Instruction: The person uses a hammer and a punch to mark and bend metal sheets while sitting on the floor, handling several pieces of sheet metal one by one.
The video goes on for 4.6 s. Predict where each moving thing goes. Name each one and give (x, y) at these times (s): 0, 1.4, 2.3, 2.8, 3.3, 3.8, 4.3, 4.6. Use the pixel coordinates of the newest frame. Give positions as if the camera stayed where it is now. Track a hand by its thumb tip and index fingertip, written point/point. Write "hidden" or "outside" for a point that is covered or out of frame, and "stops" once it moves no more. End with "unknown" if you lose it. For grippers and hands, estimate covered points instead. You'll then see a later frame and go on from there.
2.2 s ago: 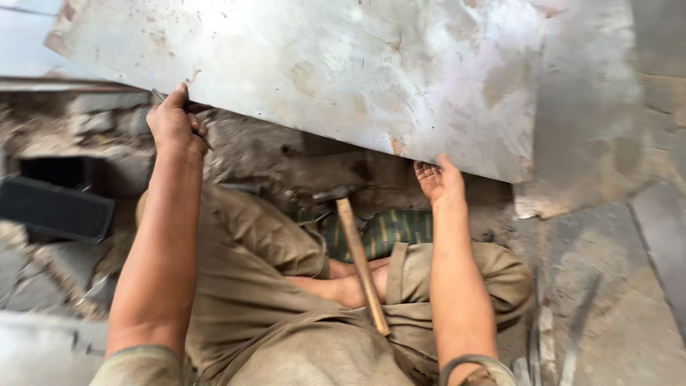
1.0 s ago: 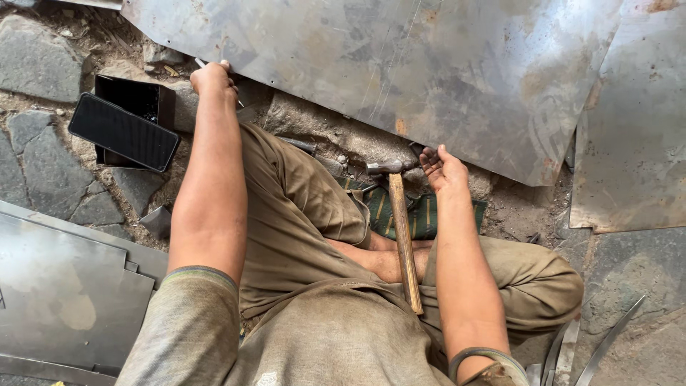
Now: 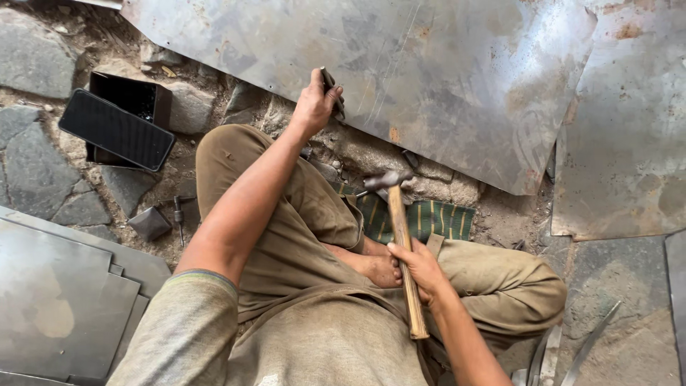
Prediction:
large notched metal sheet: (397, 66) (387, 46) (397, 36) (325, 39) (338, 42) (346, 43) stops
wooden-handled hammer: (403, 244) (551, 121) (387, 239) (387, 239) (387, 239) (388, 232) (498, 178) (595, 261)
slim metal punch: (332, 92) (312, 98) (278, 68) (175, 59) (168, 54) (332, 89) (350, 96) (363, 105)
left hand: (340, 86)/(328, 82) (330, 99)/(327, 103) (295, 63)/(294, 75) (190, 50)/(192, 60) (183, 45)/(185, 55) (341, 82)/(330, 80) (359, 103)/(348, 98) (369, 112)/(365, 103)
right hand: (391, 243)/(393, 243) (492, 198)/(486, 175) (525, 185)/(504, 182) (439, 149)/(433, 151) (426, 153)/(422, 156) (384, 212)/(386, 217) (476, 210)/(471, 194) (454, 202)/(454, 171)

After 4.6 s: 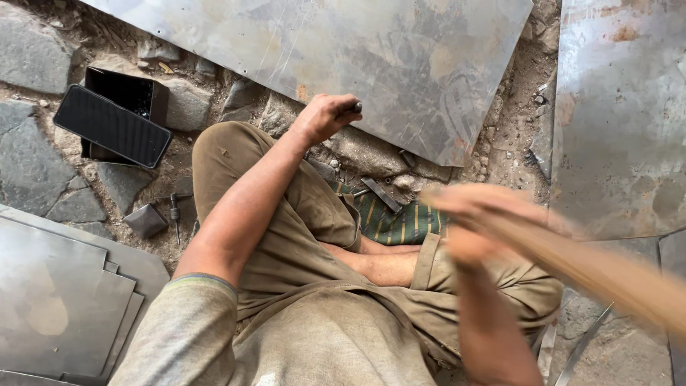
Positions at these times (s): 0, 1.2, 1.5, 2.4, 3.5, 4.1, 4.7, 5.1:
large notched metal sheet: (343, 51) (331, 22) (314, 9) (348, 30) (352, 38) (352, 38) (369, 35) (373, 37)
wooden-handled hammer: (584, 268) (393, 143) (390, 209) (382, 231) (384, 230) (385, 153) (490, 124) (384, 135)
slim metal punch: (355, 107) (312, 87) (293, 78) (270, 62) (322, 88) (336, 99) (322, 81) (327, 79)
left hand: (361, 114)/(356, 105) (328, 86)/(321, 90) (310, 71)/(305, 75) (291, 67)/(283, 73) (330, 80)/(322, 80) (341, 104)/(340, 100) (337, 88)/(323, 89) (342, 84)/(327, 84)
right hand: (446, 207)/(446, 175) (393, 156)/(400, 156) (396, 202)/(385, 222) (379, 126)/(380, 129) (373, 231)/(374, 232) (390, 179)/(385, 187) (456, 191)/(444, 177) (396, 154)/(397, 159)

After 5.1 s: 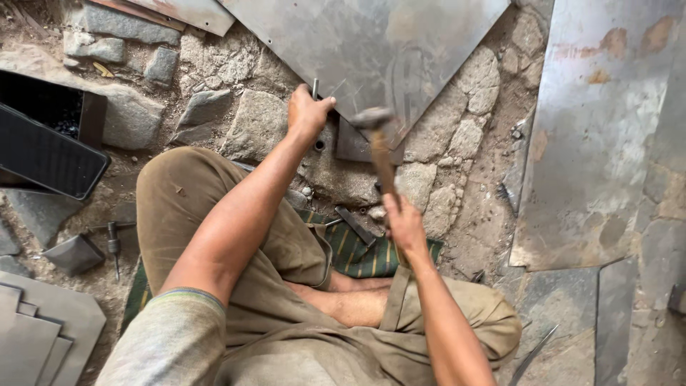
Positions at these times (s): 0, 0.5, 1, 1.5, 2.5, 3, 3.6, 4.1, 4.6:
large notched metal sheet: (370, 48) (372, 52) (366, 58) (358, 56) outside (283, 93) (318, 13) (286, 45) (280, 60)
wooden-handled hammer: (385, 175) (406, 164) (397, 171) (408, 178) (396, 262) (441, 360) (441, 360) (451, 208) (445, 189)
slim metal punch: (315, 90) (315, 82) (308, 78) (304, 73) (287, 83) hidden hidden (306, 95) (301, 96)
left hand: (332, 98)/(315, 94) (328, 93)/(314, 91) (324, 87)/(307, 83) (323, 80)/(301, 72) (308, 90)/(299, 94) (227, 227)/(229, 224) (228, 42)/(218, 30) (346, 123)/(367, 90) (343, 117)/(359, 94)
right hand: (393, 192)/(391, 192) (403, 196)/(392, 205) (402, 201)/(398, 207) (412, 204)/(408, 209) (390, 234)/(387, 247) (452, 174)/(443, 161) (377, 180)/(368, 171) (404, 224)/(429, 198) (412, 192)/(429, 171)

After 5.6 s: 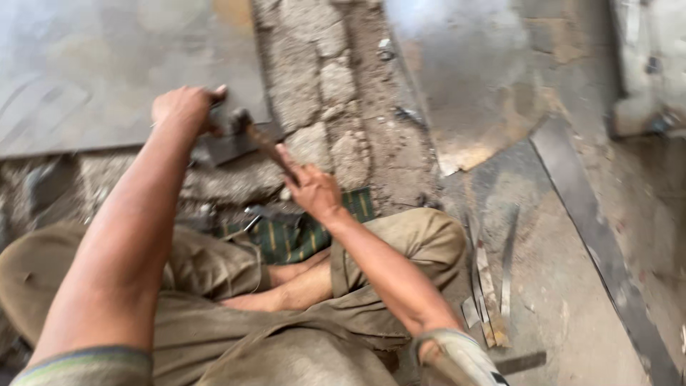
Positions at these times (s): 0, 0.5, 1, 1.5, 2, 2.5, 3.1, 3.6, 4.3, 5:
large notched metal sheet: (123, 64) (42, 46) (110, 50) (200, 54) (215, 67) (199, 78) (199, 78) (199, 78) (199, 78) (217, 65)
wooden-handled hammer: (272, 152) (301, 253) (235, 314) (235, 314) (235, 314) (235, 314) (247, 312) (149, 295) (130, 296) (233, 250)
slim metal punch: (66, 130) (6, 128) outside (138, 155) (142, 158) (121, 183) (153, 151) (187, 156) (174, 164) (107, 150)
left hand: (216, 137)/(219, 97) (55, 124)/(26, 129) outside (164, 162)/(161, 164) (170, 167)/(163, 167) (114, 158)/(114, 152) (158, 144)/(148, 146) (194, 165)/(184, 166) (181, 175)/(172, 167) (121, 152)/(112, 156)
right hand: (283, 175)/(279, 147) (296, 224)/(303, 199) (224, 144)/(216, 161) (288, 111)/(287, 113) (287, 115)/(286, 117) (297, 166)/(311, 156) (299, 259)/(305, 252) (256, 230)/(261, 235) (262, 240)/(264, 237) (297, 232)/(303, 236)

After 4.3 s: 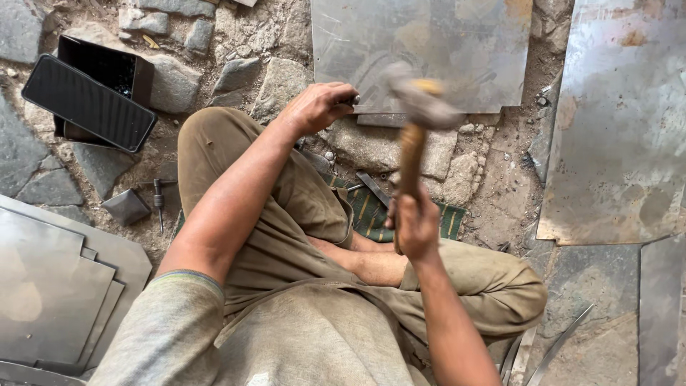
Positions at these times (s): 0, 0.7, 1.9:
large notched metal sheet: (420, 51) (423, 45) (444, 42)
wooden-handled hammer: (412, 161) (420, 182) (434, 161)
slim metal punch: (353, 100) (299, 63) (345, 65)
left hand: (351, 111)/(350, 101) (307, 71)/(298, 70) (351, 80)/(344, 83)
right hand: (407, 193)/(394, 194) (410, 208)/(406, 215) (434, 188)/(419, 204)

